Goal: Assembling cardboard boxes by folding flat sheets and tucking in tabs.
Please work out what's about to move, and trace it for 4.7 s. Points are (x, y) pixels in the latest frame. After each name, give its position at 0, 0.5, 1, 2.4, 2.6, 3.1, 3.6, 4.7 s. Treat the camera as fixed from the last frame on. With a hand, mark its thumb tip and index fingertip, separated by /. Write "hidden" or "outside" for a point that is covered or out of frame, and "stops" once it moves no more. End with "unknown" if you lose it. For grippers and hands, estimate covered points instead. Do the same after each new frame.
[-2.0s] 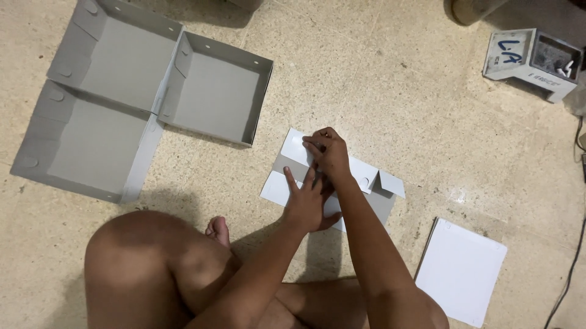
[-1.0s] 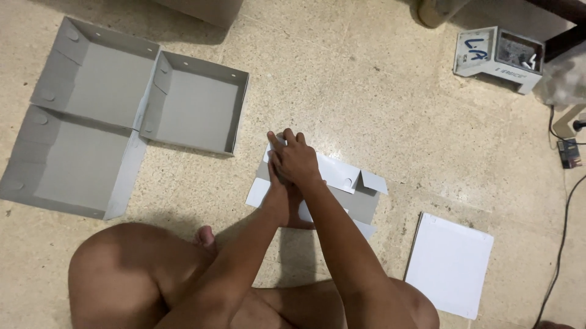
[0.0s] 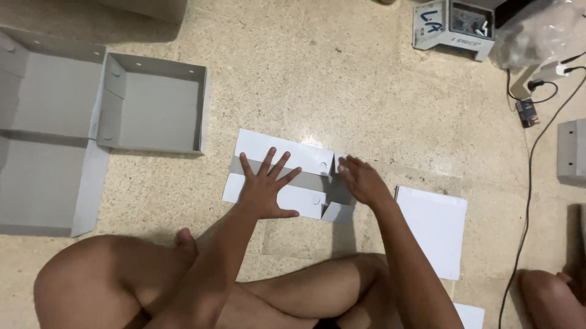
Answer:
white and gray foldable cardboard box: (291, 176) (293, 176) (292, 177) (301, 188) (299, 183) (299, 187) (300, 190) (292, 179)
right hand: (342, 164)/(343, 159) (322, 180)/(338, 161) (319, 179)/(340, 160) (332, 223)/(347, 196) (328, 224)/(332, 198) (327, 226)/(331, 206) (341, 220)/(343, 206) (324, 169)/(326, 168)

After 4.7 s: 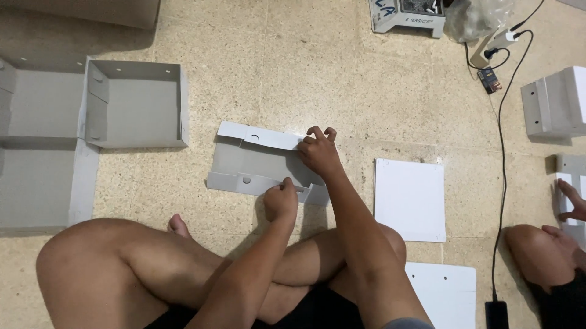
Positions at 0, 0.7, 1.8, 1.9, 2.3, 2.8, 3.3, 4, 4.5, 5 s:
white and gray foldable cardboard box: (271, 163) (280, 158) (282, 160) (285, 163) stops
left hand: (286, 181)/(294, 193) (258, 171)/(256, 185) (251, 177)/(242, 172) (246, 177)/(241, 177) (238, 175)/(237, 176) (253, 176)/(235, 170) (254, 222)/(232, 217) (246, 216)/(238, 214) (245, 207)/(240, 210) (246, 192)/(237, 201)
right hand: (301, 151)/(302, 150) (313, 160)/(318, 161) (311, 182)/(321, 184) (320, 181)/(323, 184) (333, 177)/(332, 178) (326, 174)/(338, 172) (305, 229)/(319, 228) (312, 228)/(319, 226) (316, 220)/(320, 220) (318, 198)/(326, 209)

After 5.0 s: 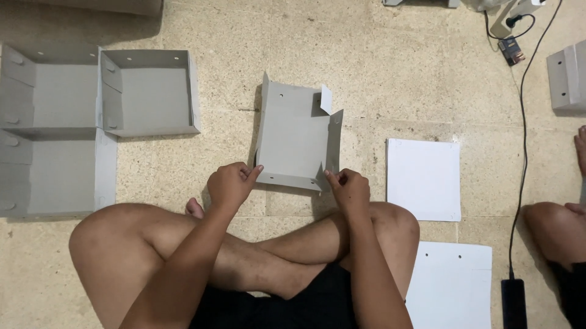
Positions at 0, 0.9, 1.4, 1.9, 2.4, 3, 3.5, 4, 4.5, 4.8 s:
white and gray foldable cardboard box: (298, 140) (288, 141) (284, 143) (284, 143) (284, 143) (278, 146) (268, 151) (264, 153) stops
left hand: (257, 169)/(248, 179) (250, 165)/(248, 169) (243, 170)/(241, 169) (244, 173)/(241, 177) (243, 174)/(240, 180) (237, 174)/(234, 180) (242, 181)/(230, 169) (297, 190)/(299, 185) (294, 187)/(298, 177) (301, 185)/(299, 176)
right hand: (328, 175)/(336, 186) (326, 167)/(331, 174) (327, 177)/(327, 181) (325, 175)/(326, 184) (323, 176)/(324, 184) (316, 181)/(318, 189) (310, 185)/(309, 194) (303, 184)/(306, 193) (311, 181)/(303, 190) (310, 184)/(305, 187)

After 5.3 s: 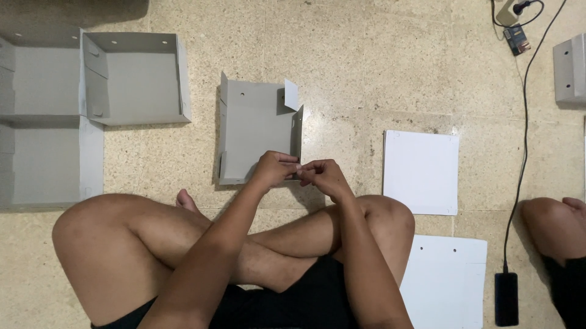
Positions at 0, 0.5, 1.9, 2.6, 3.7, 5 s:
white and gray foldable cardboard box: (259, 133) (261, 131) (273, 131) stops
right hand: (302, 174)/(302, 173) (302, 170)/(303, 172) (325, 169)/(323, 172) (317, 169)/(316, 172) (313, 167)/(314, 171) (325, 167)/(321, 167)

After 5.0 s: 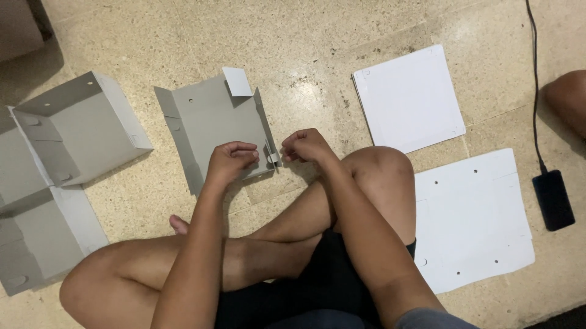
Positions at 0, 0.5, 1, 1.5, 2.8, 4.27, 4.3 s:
white and gray foldable cardboard box: (218, 132) (219, 131) (216, 131) (206, 140) (220, 135) (205, 138) (205, 137)
left hand: (257, 156)/(254, 147) (275, 166)/(271, 148) (256, 166)/(254, 149) (165, 174)/(179, 193) (200, 179)/(193, 200) (194, 178)/(192, 201) (193, 178)/(191, 201)
right hand: (287, 147)/(285, 148) (285, 155)/(280, 149) (287, 151)/(281, 147) (266, 163)/(280, 167) (284, 152)/(294, 155) (213, 186)/(217, 179) (209, 189)/(213, 182)

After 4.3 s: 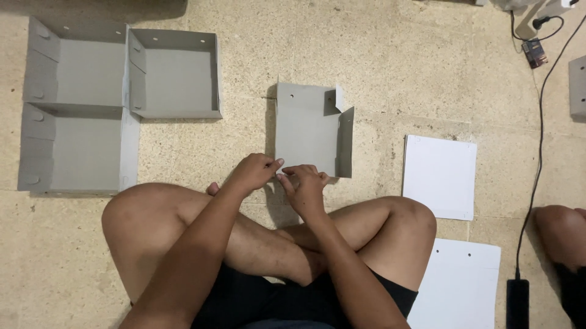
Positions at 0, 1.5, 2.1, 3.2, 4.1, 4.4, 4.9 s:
white and gray foldable cardboard box: (313, 133) (304, 132) (299, 131) (294, 133) stops
left hand: (277, 161)/(266, 180) (262, 157)/(261, 171) (268, 165)/(259, 171) (268, 168)/(262, 169) (272, 166)/(263, 172) (272, 169)/(263, 172) (259, 159)/(259, 161)
right hand: (282, 176)/(285, 172) (278, 168)/(279, 168) (277, 169)/(278, 166) (277, 169)/(273, 164) (274, 169)/(272, 163) (272, 168)/(271, 164) (277, 168)/(271, 160)

